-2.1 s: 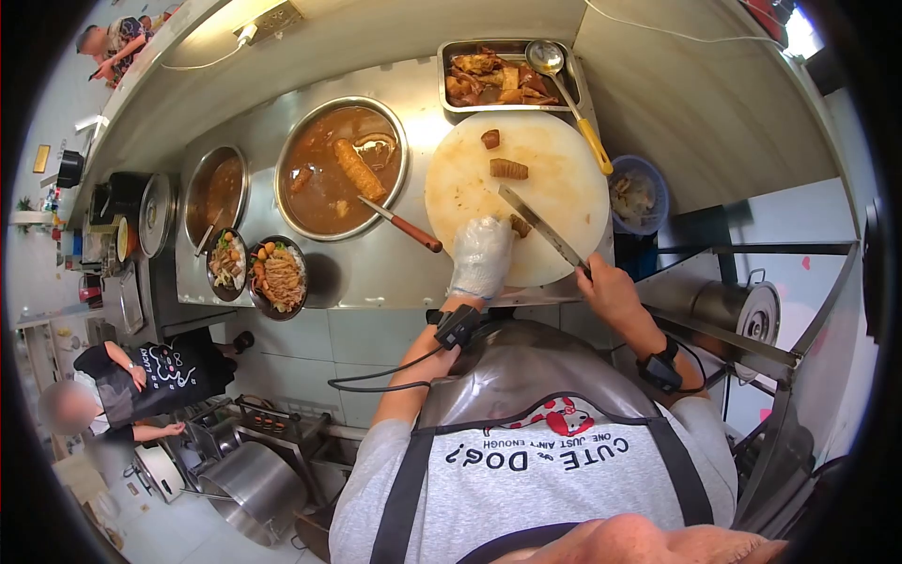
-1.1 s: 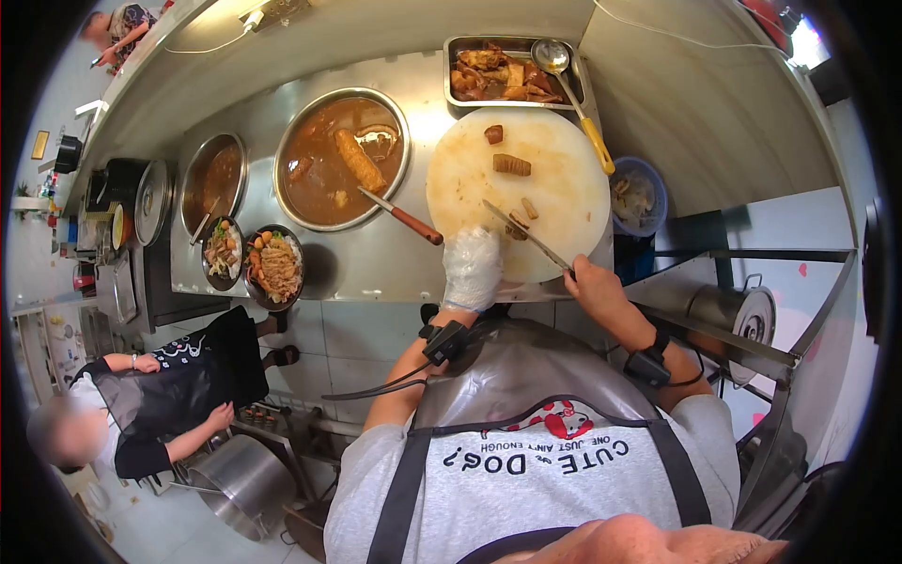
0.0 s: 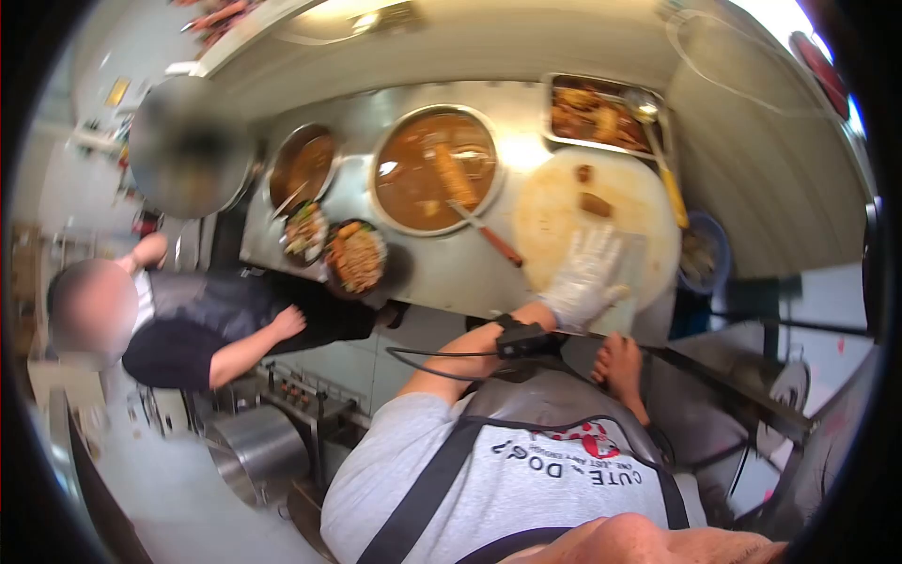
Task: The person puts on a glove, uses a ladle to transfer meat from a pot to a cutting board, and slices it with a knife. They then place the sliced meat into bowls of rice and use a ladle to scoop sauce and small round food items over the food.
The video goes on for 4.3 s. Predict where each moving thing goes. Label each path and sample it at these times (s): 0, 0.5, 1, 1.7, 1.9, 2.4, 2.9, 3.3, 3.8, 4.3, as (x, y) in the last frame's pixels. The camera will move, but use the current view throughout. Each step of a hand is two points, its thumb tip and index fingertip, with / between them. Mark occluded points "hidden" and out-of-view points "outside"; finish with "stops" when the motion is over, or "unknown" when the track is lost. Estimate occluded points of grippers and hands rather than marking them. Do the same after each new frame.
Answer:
steel cleaver with black handle: (623, 289) (367, 252) (298, 239) (459, 216) (577, 265) (651, 293) (636, 260) (619, 257) (614, 247) (613, 252)
long ridged piece of braised meat: (595, 204) (595, 204) (595, 204) (595, 204) (595, 204) (605, 209) (602, 239) (599, 239) (600, 235) (601, 231)
left hand: (623, 289)/(617, 239) (365, 250)/(335, 217) (292, 227)/(282, 215) (391, 205)/(382, 160) (482, 193)/(488, 175) (602, 214)/(601, 206) (597, 254)/(591, 238) (593, 254)/(585, 241) (592, 247)/(587, 234) (590, 241)/(580, 237)
right hand: (612, 332)/(610, 346) (390, 285)/(401, 300) (305, 253)/(312, 261) (468, 267)/(473, 284) (573, 319)/(572, 336) (643, 336)/(640, 349) (637, 314)/(647, 319) (627, 309)/(643, 313) (625, 294)/(639, 299) (623, 297)/(636, 301)

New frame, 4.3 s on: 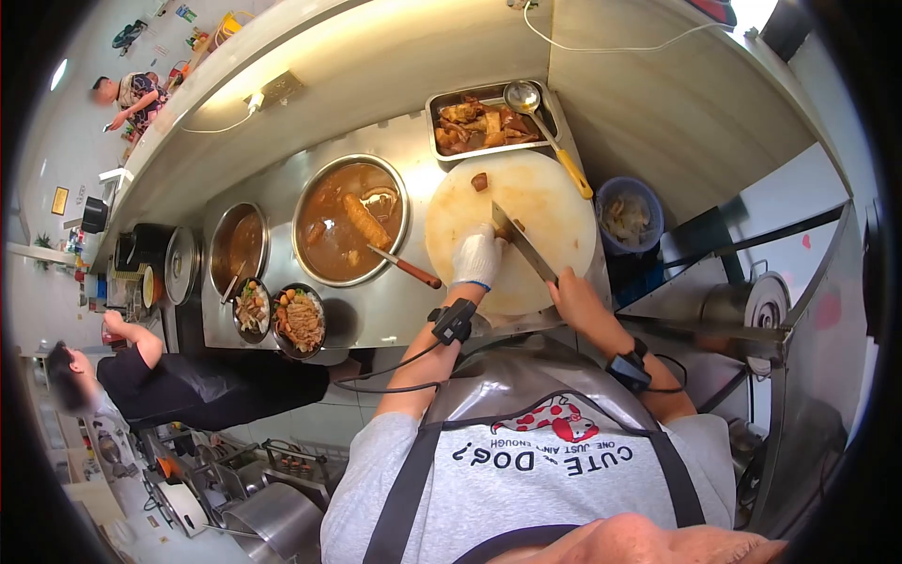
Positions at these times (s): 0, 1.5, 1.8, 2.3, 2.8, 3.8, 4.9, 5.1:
steel cleaver with black handle: (524, 245) (536, 256) (523, 246) (530, 268) (552, 248) (531, 257) (527, 263) (523, 257)
long ridged piece of braised meat: (509, 230) (500, 256) (500, 257) (503, 252) (506, 248) (508, 256) stops
left hand: (499, 242)/(489, 241) (498, 267)/(500, 256) (497, 269)/(500, 258) (495, 261)/(504, 248) (498, 257)/(499, 250) (503, 285)/(509, 271) (495, 285)/(501, 275) (496, 288)/(502, 276)
right hand: (546, 283)/(562, 283) (566, 281)/(576, 292) (549, 270)/(559, 281) (550, 291)/(559, 304) (569, 285)/(574, 297) (567, 296)/(578, 293) (560, 295)/(571, 294) (559, 295)/(570, 294)

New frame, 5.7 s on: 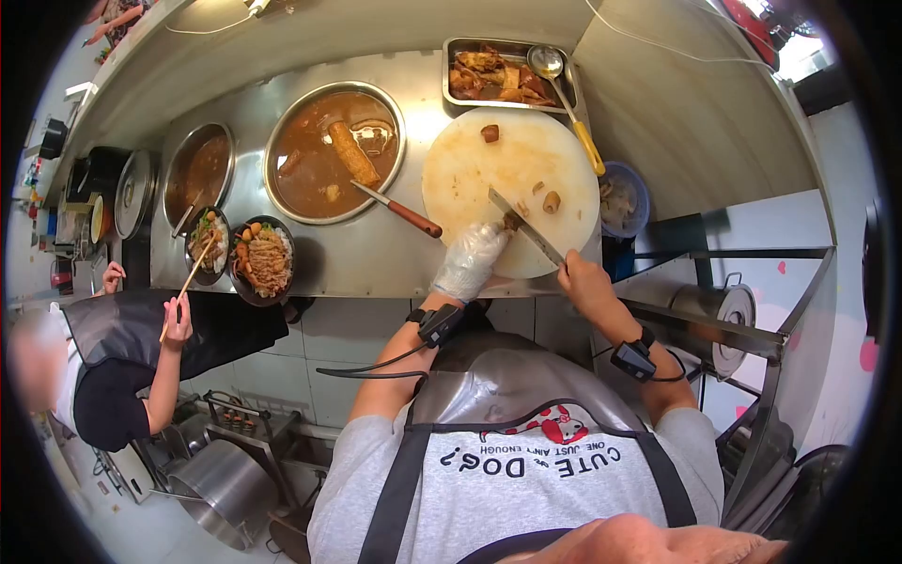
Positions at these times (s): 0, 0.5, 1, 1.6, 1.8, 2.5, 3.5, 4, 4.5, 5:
steel cleaver with black handle: (527, 228) (525, 223) (519, 231) (516, 230) (515, 227) (506, 234) (505, 240) (496, 242) (494, 243) (562, 239)
left hand: (505, 263)/(506, 235) (503, 266)/(507, 238) (495, 266)/(498, 242) (491, 262)/(498, 242) (496, 259)/(500, 244) (485, 262)/(487, 259) (487, 279)/(478, 279) (481, 283)/(476, 280) (479, 285)/(473, 280) (496, 266)/(508, 240)
right hand: (561, 266)/(572, 267) (559, 265)/(570, 265) (554, 270)/(565, 270) (551, 267)/(563, 267) (551, 271)/(563, 271) (540, 274)/(552, 274) (537, 279)/(549, 280) (532, 287)/(544, 287) (524, 285)/(538, 285) (575, 285)/(583, 289)

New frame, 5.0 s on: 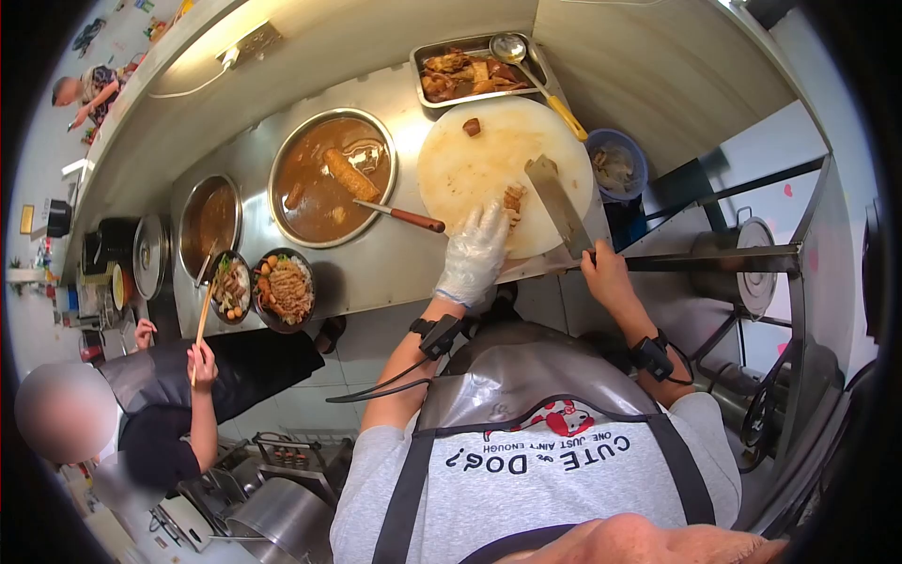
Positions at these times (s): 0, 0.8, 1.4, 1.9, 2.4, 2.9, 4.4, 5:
steel cleaver with black handle: (560, 209) (567, 207) (558, 206) (558, 243) (547, 236) (535, 234) (249, 276) (245, 270)
left hand: (502, 247)/(506, 219) (518, 189)/(528, 170) (510, 234)/(504, 216) (522, 253)/(519, 212) (533, 230)/(519, 184) (535, 217)/(529, 179) (224, 268)/(202, 260) (221, 261)/(199, 253)
right hand: (583, 250)/(592, 252) (584, 248)/(596, 251) (579, 253)/(589, 254) (560, 287)/(560, 297) (540, 276)/(535, 285) (522, 266)/(517, 277) (261, 291)/(273, 297) (257, 286)/(267, 290)

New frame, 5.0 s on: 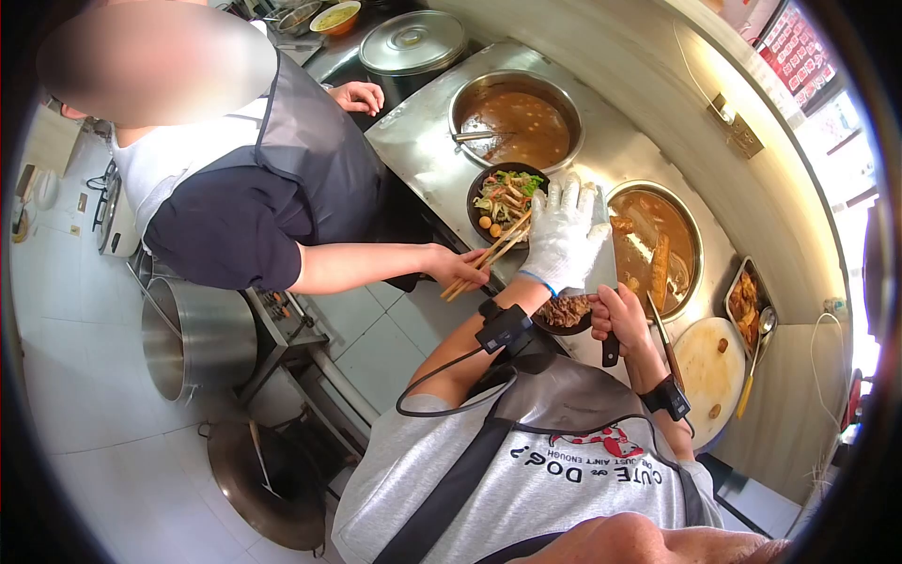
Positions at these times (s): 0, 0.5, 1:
steel cleaver with black handle: (603, 259) (621, 265) (592, 252)
right hand: (600, 287)/(596, 297) (617, 294)/(610, 305) (591, 278)/(588, 290)

